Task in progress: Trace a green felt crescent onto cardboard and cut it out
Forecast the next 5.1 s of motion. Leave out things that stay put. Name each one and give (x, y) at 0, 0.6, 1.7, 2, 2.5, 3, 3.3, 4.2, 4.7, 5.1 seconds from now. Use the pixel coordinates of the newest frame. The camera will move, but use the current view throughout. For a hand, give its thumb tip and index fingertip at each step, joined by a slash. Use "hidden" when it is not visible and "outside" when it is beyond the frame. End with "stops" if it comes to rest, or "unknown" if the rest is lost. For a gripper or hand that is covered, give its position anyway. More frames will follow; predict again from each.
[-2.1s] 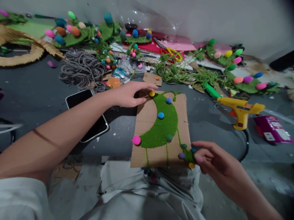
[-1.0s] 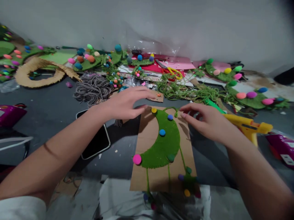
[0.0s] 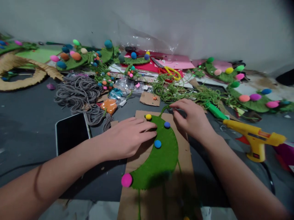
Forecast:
left hand: (143, 137)/(155, 135) (140, 137)/(155, 135) (139, 137)/(155, 134) (139, 138)/(155, 135) (139, 136)/(155, 135) (137, 134)/(156, 135) (137, 132)/(155, 133) (134, 129)/(136, 137) (142, 139)/(144, 139) (144, 147)/(144, 143)
right hand: (176, 110)/(169, 109) (174, 115)/(164, 115) (173, 114)/(164, 109) (173, 115)/(164, 106) (177, 104)/(178, 108) (174, 107)/(174, 112) (173, 107)/(173, 113) (166, 106)/(166, 109) (189, 134)/(183, 135) (173, 146)/(169, 130)

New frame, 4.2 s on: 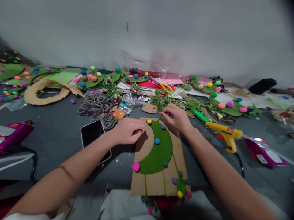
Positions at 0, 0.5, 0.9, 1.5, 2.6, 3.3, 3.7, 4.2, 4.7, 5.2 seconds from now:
left hand: (140, 129)/(141, 136) (145, 137)/(147, 137) (148, 144)/(147, 141) (149, 141)/(153, 132) (145, 126)/(149, 124) (113, 96)/(115, 94) (130, 108)/(132, 108) (128, 107)/(130, 107) (130, 109)/(132, 109) (132, 109)/(133, 110)
right hand: (162, 112)/(163, 115) (179, 132)/(176, 134) (169, 142)/(166, 131) (168, 142)/(165, 130) (178, 131)/(178, 134) (178, 131)/(190, 140) (178, 133)/(197, 141) (181, 129)/(200, 138) (180, 129)/(199, 138) (179, 131)/(198, 139)

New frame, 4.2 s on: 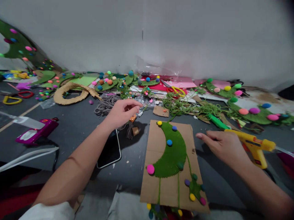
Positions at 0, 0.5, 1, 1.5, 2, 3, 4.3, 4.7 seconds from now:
left hand: (141, 109)/(142, 109) (143, 111)/(144, 111) (144, 112)/(144, 112) (144, 112)/(145, 113) (145, 113)/(145, 114) (146, 114)/(146, 115) (157, 142)/(161, 143) (155, 137)/(160, 138)
right hand: (195, 135)/(218, 146) (195, 135)/(218, 147) (193, 137)/(216, 148) (193, 137)/(206, 146) (192, 136)/(200, 142) (214, 125)/(221, 151) (190, 135)/(190, 140) (216, 86)/(217, 83)

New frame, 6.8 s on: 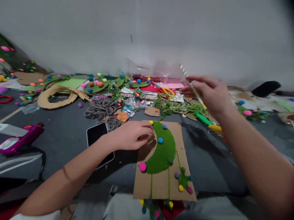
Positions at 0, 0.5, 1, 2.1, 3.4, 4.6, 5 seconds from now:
long yellow patterned pencil: (194, 89) (182, 115) (175, 109) (169, 109) (176, 111) (178, 112) (181, 111)
left hand: (149, 137)/(153, 138) (150, 138)/(157, 131) stops
right hand: (194, 83)/(188, 78) (166, 107)/(164, 111) (155, 115)/(159, 117) (151, 116)/(156, 118) (159, 118)/(161, 121) (161, 119)/(163, 121) (160, 119)/(163, 121)

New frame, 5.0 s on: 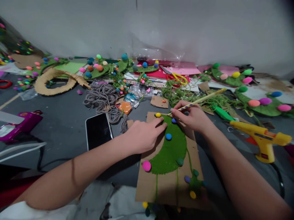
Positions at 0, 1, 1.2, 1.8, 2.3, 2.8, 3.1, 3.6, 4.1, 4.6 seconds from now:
long yellow patterned pencil: (196, 102) (196, 104) (196, 102) (198, 101) (201, 103) (207, 104) (211, 109) (213, 117) (217, 121) (214, 120)
left hand: (155, 133)/(165, 124) (154, 133)/(166, 123) (154, 132)/(166, 123) (159, 133)/(168, 124) (161, 135)/(170, 125) (162, 136)/(170, 125) (162, 136)/(170, 124) (163, 140)/(170, 125) (168, 145)/(170, 125) (169, 145)/(172, 127)
right hand: (169, 111)/(172, 114) (173, 112)/(175, 115) (173, 111)/(176, 115) (174, 112)/(177, 115) (176, 114)/(179, 116) (178, 116)/(183, 118) (181, 117)/(184, 120) (184, 121)/(186, 123) (185, 123)/(187, 127) (184, 123)/(187, 127)

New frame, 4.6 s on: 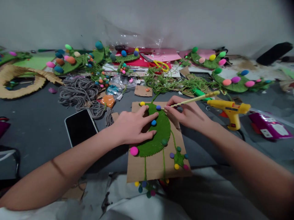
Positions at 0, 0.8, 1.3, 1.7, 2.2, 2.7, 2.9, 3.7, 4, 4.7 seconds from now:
long yellow patterned pencil: (191, 100) (193, 103) (200, 114) (203, 114) (194, 102) (191, 97) (195, 106) (216, 136) (220, 152) (219, 143)
left hand: (155, 130)/(157, 113) (155, 131)/(158, 114) (156, 132)/(158, 114) (158, 133)/(158, 113) (158, 134)/(157, 114) (158, 133)/(158, 114) (158, 134)/(158, 114) (157, 133)/(157, 113) (158, 136)/(158, 113) (159, 138)/(157, 113)
right hand: (166, 107)/(169, 111) (168, 111)/(172, 115) (171, 118)/(174, 121) (174, 126)/(177, 130) (171, 120)/(174, 124) (168, 111)/(172, 114) (171, 119)/(175, 123) (174, 146)/(175, 149) (174, 151)/(175, 154) (174, 144)/(176, 148)

